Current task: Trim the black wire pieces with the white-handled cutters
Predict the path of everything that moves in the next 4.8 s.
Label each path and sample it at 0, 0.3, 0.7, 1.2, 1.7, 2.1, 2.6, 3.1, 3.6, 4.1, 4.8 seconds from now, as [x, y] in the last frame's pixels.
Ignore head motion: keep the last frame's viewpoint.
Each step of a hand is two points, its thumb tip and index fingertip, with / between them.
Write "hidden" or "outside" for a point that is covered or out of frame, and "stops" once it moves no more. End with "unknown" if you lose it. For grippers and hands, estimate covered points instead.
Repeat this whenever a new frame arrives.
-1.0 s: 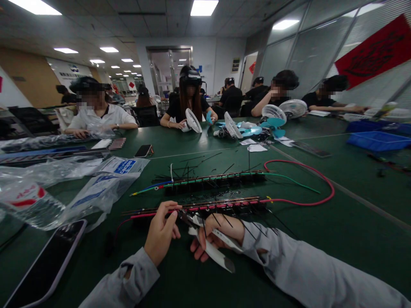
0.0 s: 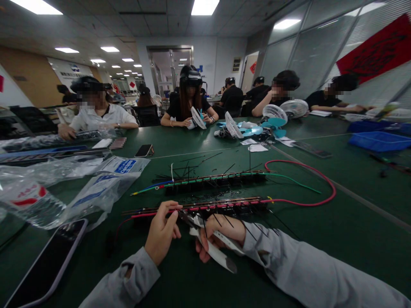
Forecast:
right hand: [206, 235]/[205, 247] [206, 233]/[206, 248] [207, 235]/[205, 248] [208, 235]/[205, 247] [209, 236]/[206, 247] [210, 238]/[208, 248] [207, 235]/[208, 249] [199, 233]/[210, 247] [201, 231]/[208, 247] [203, 229]/[204, 245] [198, 231]/[209, 243]

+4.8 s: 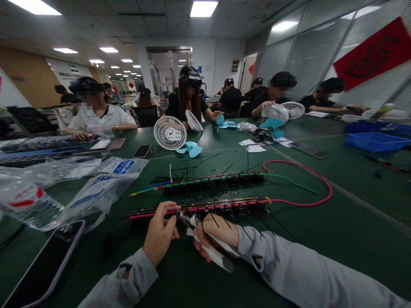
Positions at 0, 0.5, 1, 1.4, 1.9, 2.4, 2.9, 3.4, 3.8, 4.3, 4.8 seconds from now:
right hand: [196, 231]/[207, 243] [197, 228]/[206, 244] [202, 237]/[207, 246] [200, 234]/[209, 244] [205, 238]/[210, 250] [207, 232]/[205, 245] [200, 231]/[206, 244] [196, 232]/[209, 244] [195, 232]/[207, 247] [199, 231]/[200, 245] [195, 227]/[203, 243]

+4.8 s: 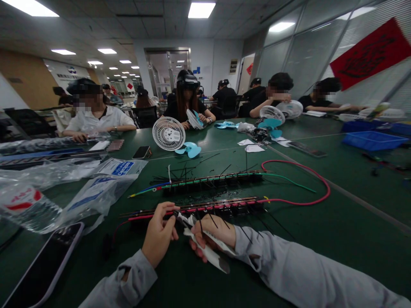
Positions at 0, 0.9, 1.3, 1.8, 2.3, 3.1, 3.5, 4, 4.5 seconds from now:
white-handled cutters: [200, 238] [199, 240] [200, 240] [200, 241] [194, 247] [193, 248] [194, 247] [196, 248] [196, 250]
right hand: [194, 228]/[202, 244] [201, 235]/[206, 244] [198, 234]/[205, 245] [200, 236]/[209, 248] [207, 239]/[201, 251] [206, 239]/[196, 254] [204, 237]/[189, 252] [200, 233]/[202, 250] [198, 236]/[201, 252]

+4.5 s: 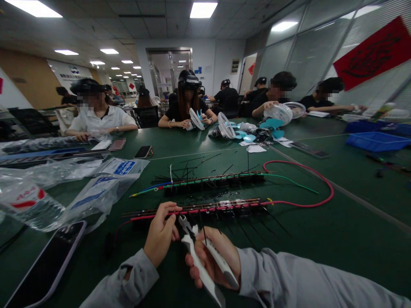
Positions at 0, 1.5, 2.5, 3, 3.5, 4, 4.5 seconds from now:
white-handled cutters: [197, 250] [197, 247] [196, 245] [194, 246] stops
right hand: [199, 235]/[202, 252] [199, 237]/[203, 249] [205, 239]/[204, 251] [204, 238]/[198, 249] [200, 239]/[190, 252] [204, 235]/[196, 255] [197, 241]/[200, 257]

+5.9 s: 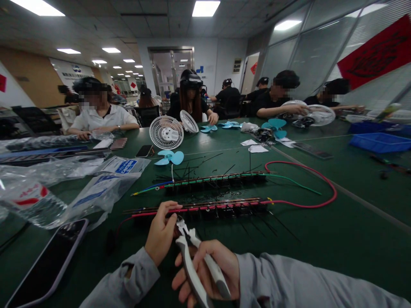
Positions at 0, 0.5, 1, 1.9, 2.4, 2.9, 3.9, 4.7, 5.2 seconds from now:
white-handled cutters: [191, 252] [192, 256] [191, 256] [190, 258] [189, 269] [189, 267] [189, 267] stops
left hand: [177, 211]/[177, 204] [178, 214]/[180, 205] [183, 218]/[182, 207] [180, 216]/[187, 210] [181, 211]/[184, 211] [179, 213]/[179, 213] [176, 212]/[180, 213] [176, 209]/[179, 213] [179, 210]/[179, 207]
right hand: [197, 257]/[175, 263] [206, 268]/[169, 271] [203, 283]/[167, 272] [201, 289]/[166, 274] [206, 284]/[170, 303] [207, 281]/[169, 299] [205, 280]/[170, 298] [204, 280]/[170, 296] [204, 277]/[171, 293]

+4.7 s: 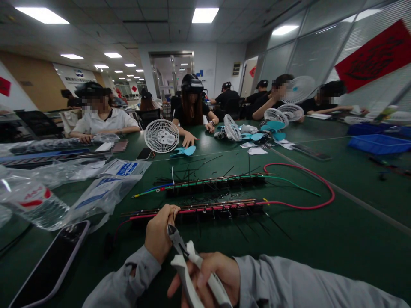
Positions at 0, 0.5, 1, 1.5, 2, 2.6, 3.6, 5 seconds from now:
white-handled cutters: [189, 266] [190, 264] [190, 265] [192, 258] [192, 255] [192, 250] [193, 249] [191, 253]
left hand: [176, 210]/[179, 214] [179, 212]/[179, 209] [179, 215]/[179, 221] [177, 216]/[182, 215] [178, 215]/[181, 211] [178, 218]/[176, 232] [180, 219]/[186, 221] [179, 221]/[184, 225]
right hand: [204, 280]/[170, 295] [203, 276]/[171, 292] [204, 279]/[171, 293] [199, 276]/[170, 277] [201, 276]/[171, 266] [201, 273]/[172, 256] [202, 271]/[172, 254] [200, 278]/[169, 261]

